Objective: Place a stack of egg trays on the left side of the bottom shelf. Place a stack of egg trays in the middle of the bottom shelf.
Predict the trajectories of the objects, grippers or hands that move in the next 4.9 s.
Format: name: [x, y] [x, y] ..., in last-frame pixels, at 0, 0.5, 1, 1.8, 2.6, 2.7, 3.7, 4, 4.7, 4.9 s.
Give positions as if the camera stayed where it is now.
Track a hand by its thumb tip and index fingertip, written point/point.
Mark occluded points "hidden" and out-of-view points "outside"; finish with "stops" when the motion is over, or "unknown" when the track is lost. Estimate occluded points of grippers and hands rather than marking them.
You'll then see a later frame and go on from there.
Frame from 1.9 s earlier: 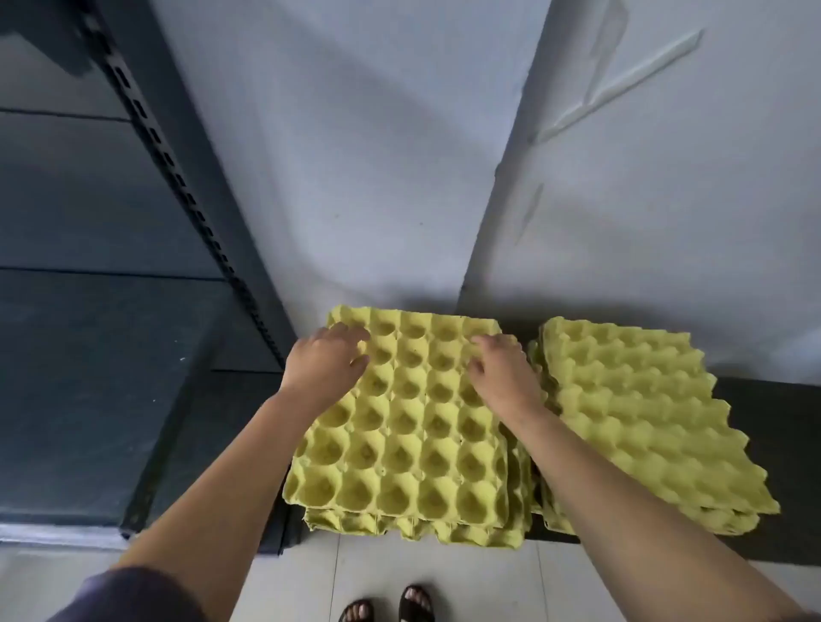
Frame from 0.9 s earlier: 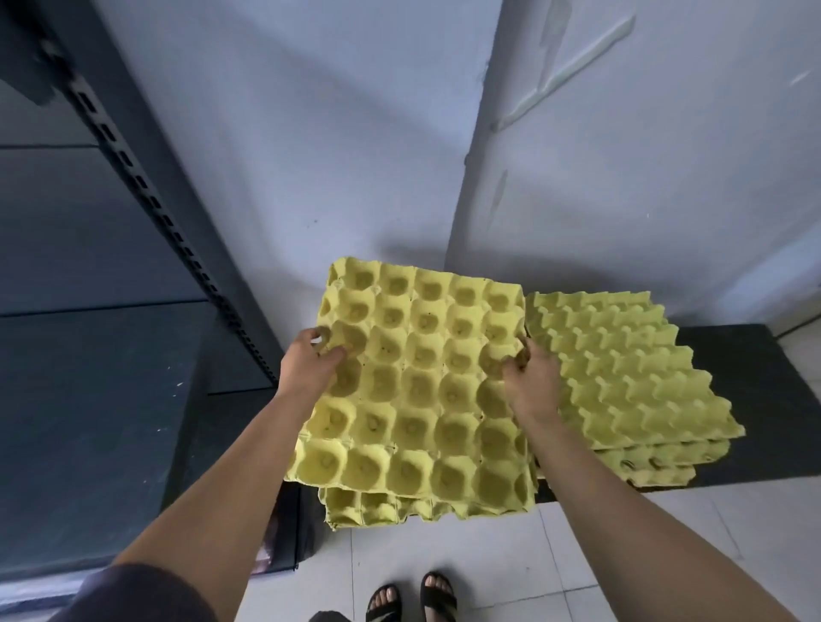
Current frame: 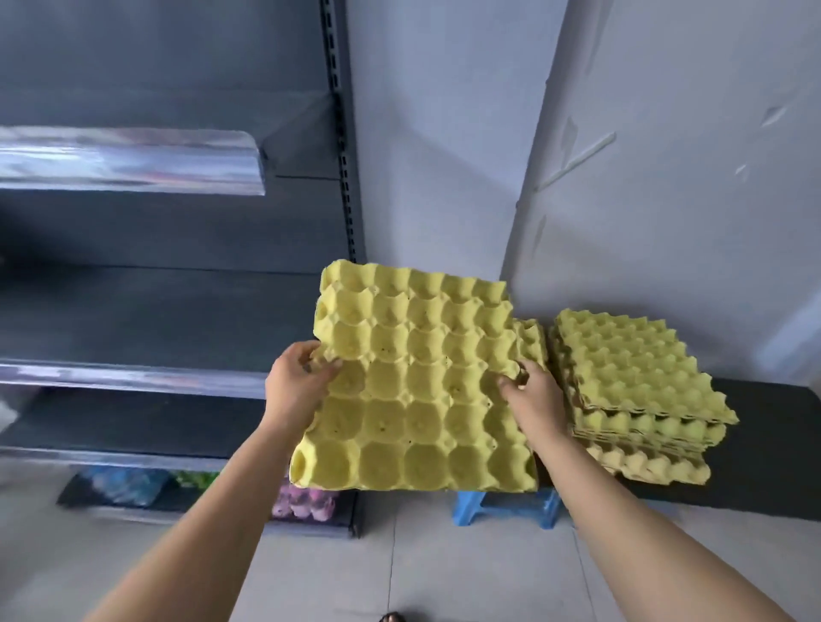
yellow egg tray stack: [414, 375] [127, 402] outside outside outside outside hidden hidden hidden hidden
left hand: [338, 358]/[323, 344] [2, 419]/[0, 408] outside outside outside outside [213, 286]/[244, 281] [477, 243]/[481, 245] [492, 277]/[491, 271] [458, 322]/[459, 310]
right hand: [499, 375]/[516, 358] [247, 365]/[271, 343] [94, 334]/[124, 318] [38, 297]/[74, 290] [26, 303]/[60, 291] [16, 305]/[47, 291] [282, 313]/[328, 292] [545, 276]/[570, 268] [563, 293]/[558, 284] [530, 340]/[532, 322]

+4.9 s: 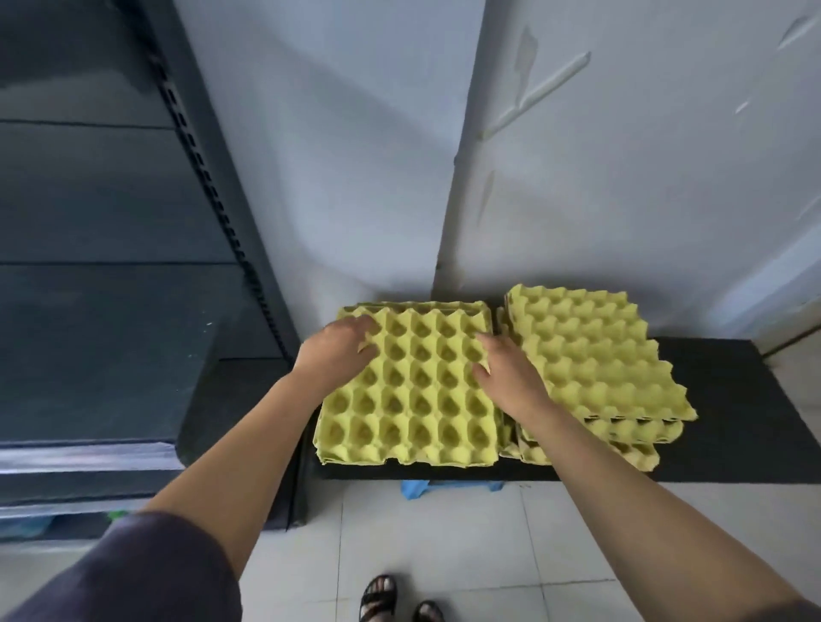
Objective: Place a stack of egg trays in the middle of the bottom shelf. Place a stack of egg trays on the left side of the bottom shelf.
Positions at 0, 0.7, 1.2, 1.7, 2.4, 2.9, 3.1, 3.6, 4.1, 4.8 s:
yellow egg tray stack: [410, 385] [414, 380] [408, 375] [416, 334] [158, 481] outside outside [99, 329] [137, 335] [81, 318]
left hand: [373, 341]/[377, 319] [337, 366]/[338, 368] [331, 369]/[332, 356] [344, 336]/[326, 332] outside outside outside outside outside outside
right hand: [470, 358]/[473, 329] [491, 386]/[483, 394] [481, 365]/[489, 353] [499, 338]/[515, 313] [289, 487]/[306, 416] outside outside/[3, 387] [88, 334]/[126, 305] [110, 339]/[141, 315] [68, 375]/[108, 351]

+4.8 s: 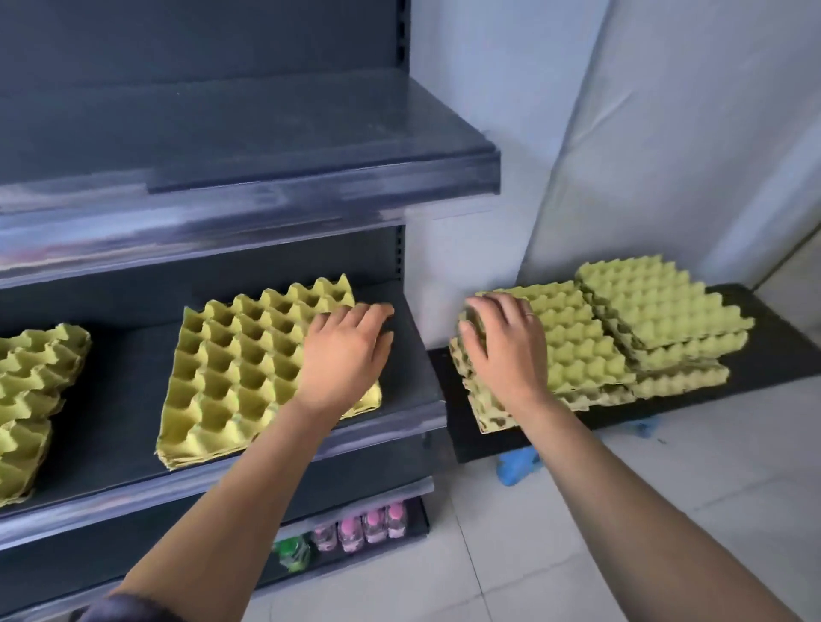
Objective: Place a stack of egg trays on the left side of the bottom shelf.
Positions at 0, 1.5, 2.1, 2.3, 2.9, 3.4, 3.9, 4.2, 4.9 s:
yellow egg tray stack: [558, 340] [547, 341] [549, 306] [560, 292] [619, 340] [469, 563] outside outside outside
left hand: [385, 332]/[382, 318] [513, 350]/[485, 340] [504, 321]/[488, 324] [515, 299]/[495, 302] [578, 385]/[537, 381] outside outside outside outside
right hand: [466, 321]/[470, 307] [585, 331]/[596, 326] [605, 302]/[612, 290] [608, 289]/[620, 277] [670, 315]/[665, 287] [514, 457]/[496, 395] [198, 553]/[227, 454] [76, 482]/[125, 409] outside

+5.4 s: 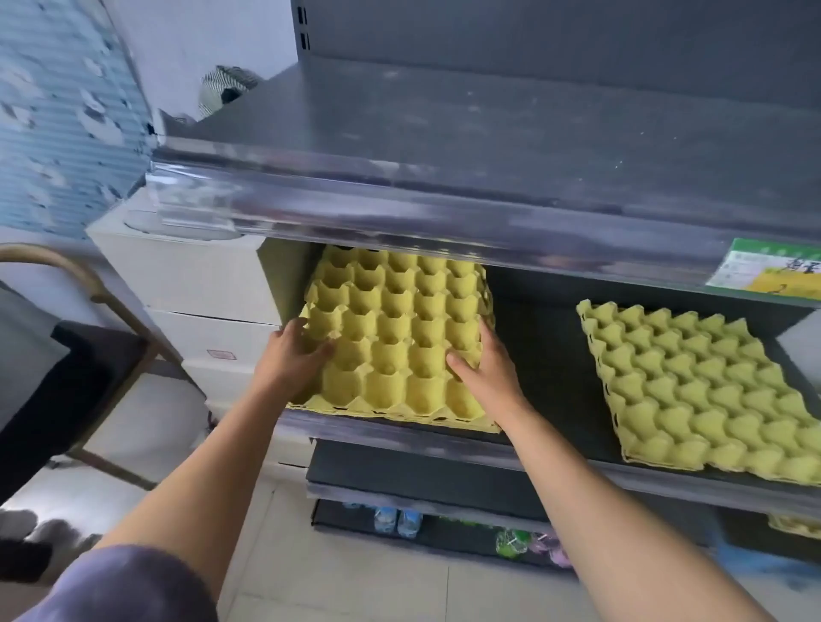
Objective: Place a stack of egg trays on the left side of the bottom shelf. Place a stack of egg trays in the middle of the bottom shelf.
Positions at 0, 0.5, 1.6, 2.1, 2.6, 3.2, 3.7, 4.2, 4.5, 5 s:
yellow egg tray stack: [395, 333] [397, 332] hidden hidden hidden hidden hidden [422, 333] stops
left hand: [337, 343]/[306, 322] [376, 328]/[362, 309] outside outside outside outside/[810, 466] outside outside outside outside
right hand: [446, 353]/[479, 315] [478, 343]/[490, 321] outside outside outside outside outside outside outside outside

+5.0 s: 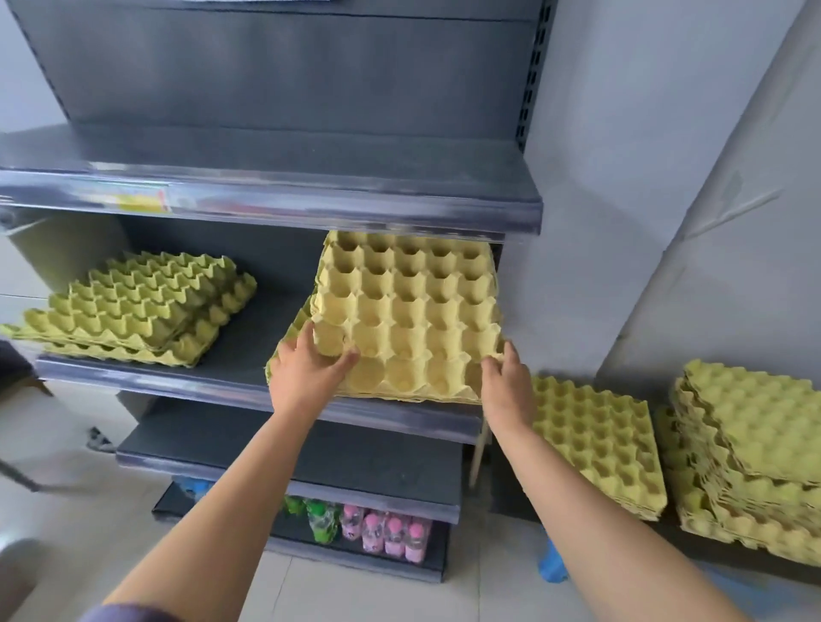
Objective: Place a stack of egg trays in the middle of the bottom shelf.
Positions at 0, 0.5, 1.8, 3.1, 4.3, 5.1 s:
pale yellow egg tray stack: [405, 315] [394, 338] [314, 325] stops
stained yellow egg tray stack: [597, 439] [597, 439] [597, 439] [595, 431] [616, 401] [637, 399]
left hand: [356, 346]/[311, 319] [318, 335]/[290, 316] [553, 348]/[548, 337] [554, 437]/[532, 425] [572, 411]/[545, 403] [590, 426]/[532, 394]
right hand: [493, 356]/[508, 337] [430, 349]/[447, 339] [646, 363]/[645, 349] [648, 463]/[662, 469] [696, 430]/[699, 425] [761, 431]/[762, 426]

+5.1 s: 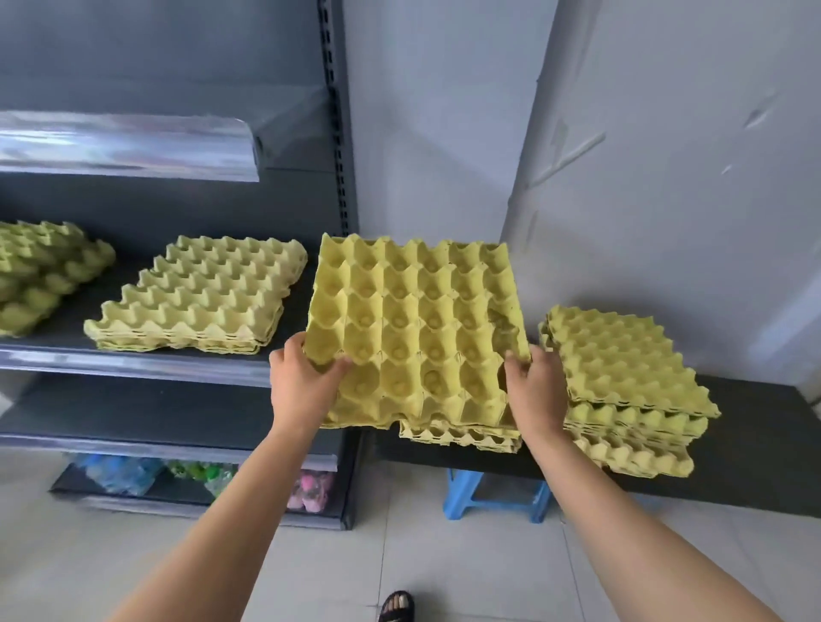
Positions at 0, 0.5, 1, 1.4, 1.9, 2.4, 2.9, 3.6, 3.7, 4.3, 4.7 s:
stained yellow egg tray stack: [413, 331] [224, 337] [125, 292] [157, 266] [168, 272] [174, 273] [174, 273] hidden hidden hidden hidden
yellow egg tray stack: [462, 435] [462, 435] [462, 435] [462, 435] [462, 435] [462, 435] [462, 435] [462, 435] [462, 435] [464, 385] [468, 355]
left hand: [349, 356]/[307, 332] [115, 379]/[59, 355] [12, 316]/outside [67, 273]/[67, 269] [75, 276]/[77, 270] [85, 255]/[103, 257] [326, 287]/[335, 284] [451, 313]/[451, 315] [451, 325]/[453, 323] [432, 393]/[416, 371] [433, 369]/[410, 342]
right hand: [512, 351]/[526, 348] [302, 346]/[350, 339] [170, 305]/[229, 289] [189, 269]/[233, 259] [208, 277]/[236, 271] [201, 272]/[211, 260] [426, 305]/[435, 296] [528, 334]/[527, 326] [524, 345]/[524, 336] [506, 399]/[523, 390] [504, 370]/[531, 367]

